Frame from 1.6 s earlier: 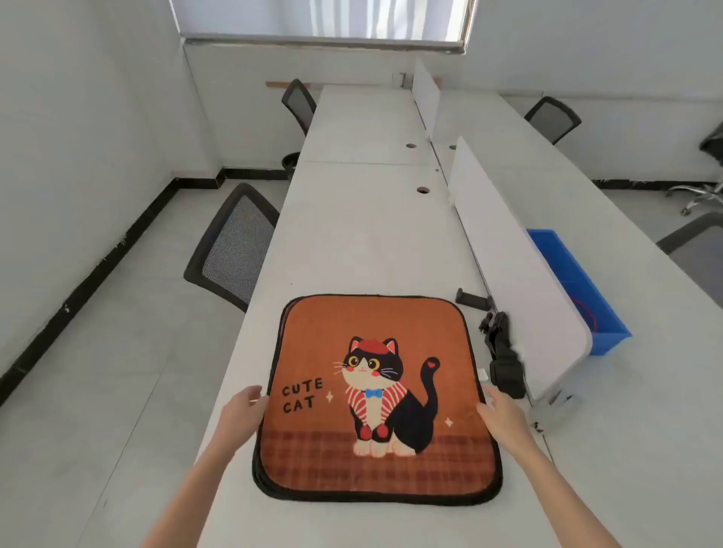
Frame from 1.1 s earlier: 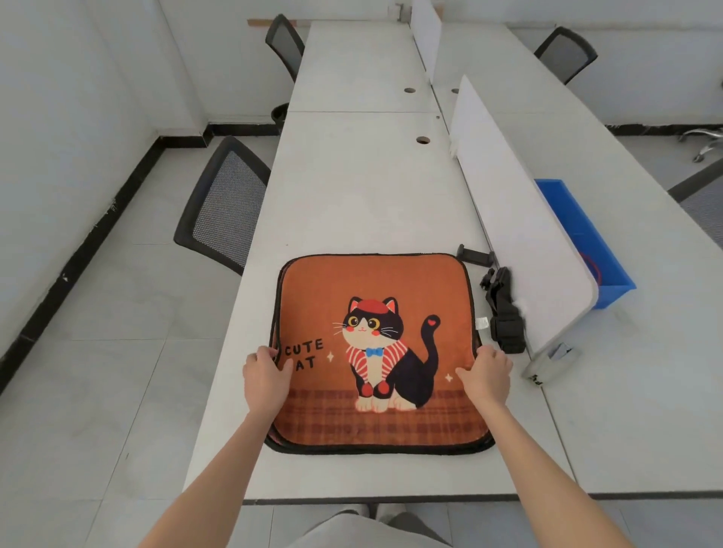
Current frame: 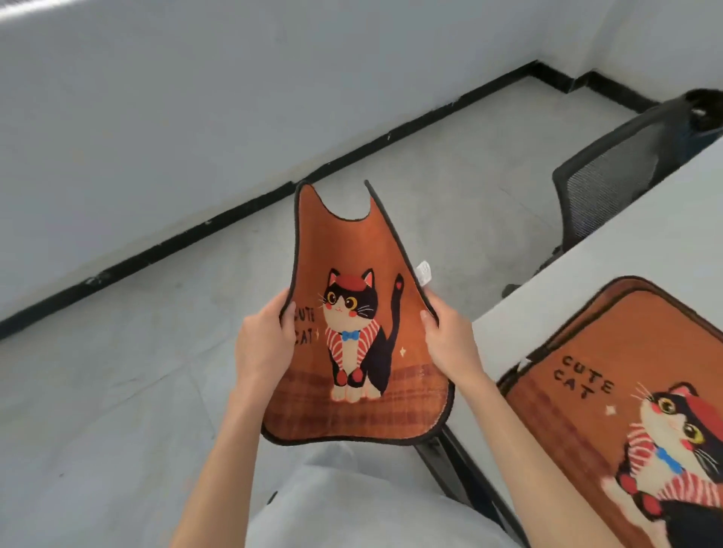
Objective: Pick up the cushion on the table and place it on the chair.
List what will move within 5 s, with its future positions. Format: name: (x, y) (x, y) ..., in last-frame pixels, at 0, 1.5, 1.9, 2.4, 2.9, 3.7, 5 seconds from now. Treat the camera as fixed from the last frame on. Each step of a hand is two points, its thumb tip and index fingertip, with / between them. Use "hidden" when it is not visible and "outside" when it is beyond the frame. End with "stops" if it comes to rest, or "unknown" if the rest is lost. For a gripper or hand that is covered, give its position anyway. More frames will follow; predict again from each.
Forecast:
orange cat-print cushion: (356, 333) (531, 47) (634, 37) outside outside outside outside
black mesh-back office chair: outside outside outside outside outside outside (693, 147)
left hand: (290, 298)/(294, 283) outside/(525, 1) outside outside outside outside outside
right hand: (423, 305)/(417, 280) (572, 50)/(583, 45) (680, 30)/(695, 27) outside outside outside outside

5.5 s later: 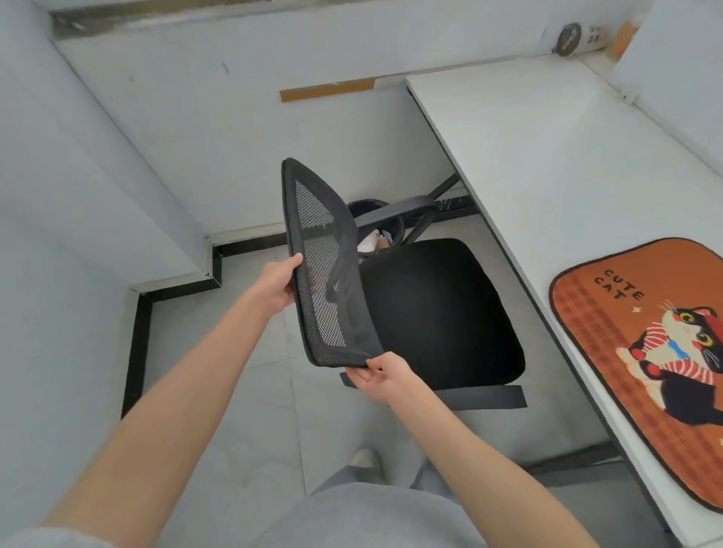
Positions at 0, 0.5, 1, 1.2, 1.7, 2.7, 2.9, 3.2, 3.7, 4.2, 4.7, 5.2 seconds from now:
orange cat-print cushion: (672, 356) (672, 356) (672, 356) (672, 356) (665, 357) (434, 289) (423, 291) (411, 304) (411, 307) (424, 311) (422, 309) (410, 307)
black mesh-back office chair: (378, 299) (355, 310) (338, 317) stops
left hand: (304, 258)/(311, 266) (258, 265)/(250, 262) (524, 278)/(528, 266) (611, 276)/(612, 267) (620, 268)/(602, 248) (400, 322)/(395, 320) (411, 333)/(409, 329) (401, 338)/(398, 337) (381, 331)/(376, 329) (368, 335)/(348, 330) (360, 341)/(353, 324) (371, 349)/(359, 329)
right hand: (368, 371)/(359, 360) (339, 372)/(330, 373) (643, 411)/(647, 395) outside outside (464, 228)/(456, 222) (430, 237)/(421, 223) (455, 315)/(453, 310) (458, 360)/(471, 346) (478, 332)/(487, 320) (478, 328)/(482, 309) (465, 321)/(469, 302)

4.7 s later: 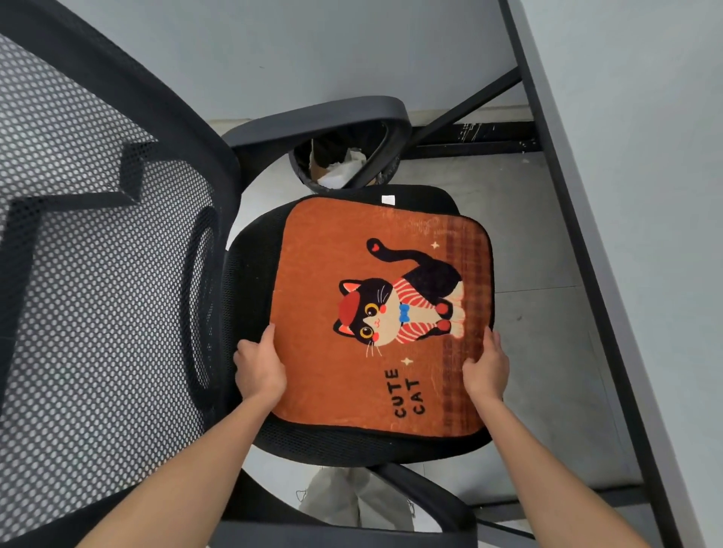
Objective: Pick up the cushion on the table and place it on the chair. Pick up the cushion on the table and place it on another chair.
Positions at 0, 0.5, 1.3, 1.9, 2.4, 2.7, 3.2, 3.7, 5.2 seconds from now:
orange cat-print cushion: (384, 316) (362, 312) (363, 409) stops
left hand: (267, 355)/(265, 320) (285, 370)/(272, 332) (354, 411)/(352, 388) outside unknown
right hand: (475, 357)/(488, 325) (455, 342)/(471, 310) (462, 407)/(474, 373) outside unknown

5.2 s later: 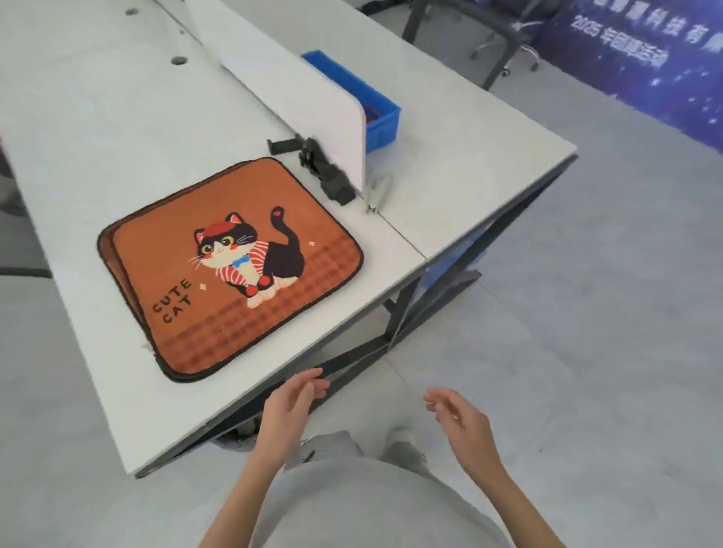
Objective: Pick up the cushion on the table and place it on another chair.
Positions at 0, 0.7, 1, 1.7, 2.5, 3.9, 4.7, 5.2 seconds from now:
orange cat-print cushion: (235, 262) (249, 258) (250, 261) (138, 324) outside outside (55, 56) (101, 94)
left hand: (309, 384)/(325, 371) (161, 304)/(150, 300) (160, 299)/(137, 304) outside/(2, 391) outside outside outside (46, 62)/(65, 55)
right hand: (437, 406)/(424, 396) (323, 222)/(321, 204) (322, 219)/(328, 206) (161, 238)/(128, 214) outside outside (32, 26)/(52, 19) (72, 97)/(92, 94)

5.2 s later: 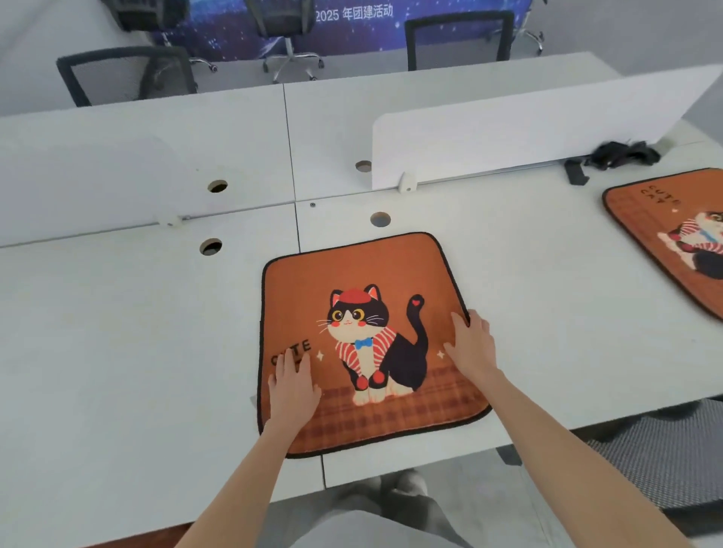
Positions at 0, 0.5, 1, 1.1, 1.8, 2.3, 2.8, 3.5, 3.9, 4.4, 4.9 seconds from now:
orange cat-print cushion: (367, 339) (360, 332) (360, 332) (360, 332) (360, 332) (360, 332) (360, 332) (360, 332) (360, 332) (371, 341) (453, 379)
black mesh-back office chair: (655, 463) (655, 463) (669, 441) (668, 441) (662, 503) outside outside outside stops
left hand: (316, 378)/(305, 349) (508, 388)/(521, 376) outside/(710, 506) outside/(716, 511) outside outside outside outside (383, 391)/(384, 381) (275, 357)/(257, 352) (391, 323)/(389, 323)
right hand: (448, 340)/(457, 312) (675, 443)/(698, 416) outside outside outside outside outside outside (512, 406)/(507, 382) (442, 344)/(473, 327) (578, 421)/(578, 407)

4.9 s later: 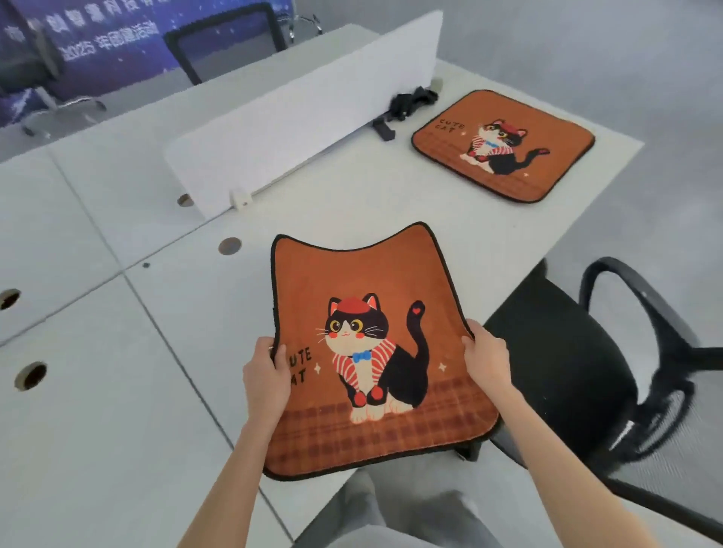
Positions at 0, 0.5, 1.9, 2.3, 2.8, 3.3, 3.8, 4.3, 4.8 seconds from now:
orange cat-print cushion: (367, 356) (600, 379) (534, 365) (550, 355) (555, 354) (541, 359) (541, 358) (535, 359) (535, 358)
left hand: (279, 343)/(279, 343) (582, 333)/(576, 328) (487, 383)/(463, 378) (510, 350)/(502, 346) (548, 311)/(541, 296) (496, 388)/(511, 371) (500, 389)/(494, 388) (487, 393)/(500, 389) (487, 391)/(493, 388)
right hand: (468, 333)/(465, 322) (685, 413)/(676, 387) (587, 350)/(607, 335) (616, 342)/(610, 329) (614, 408)/(623, 400) (561, 413)/(573, 393) (517, 422)/(519, 386) (516, 427)/(519, 395) (514, 422)/(517, 399)

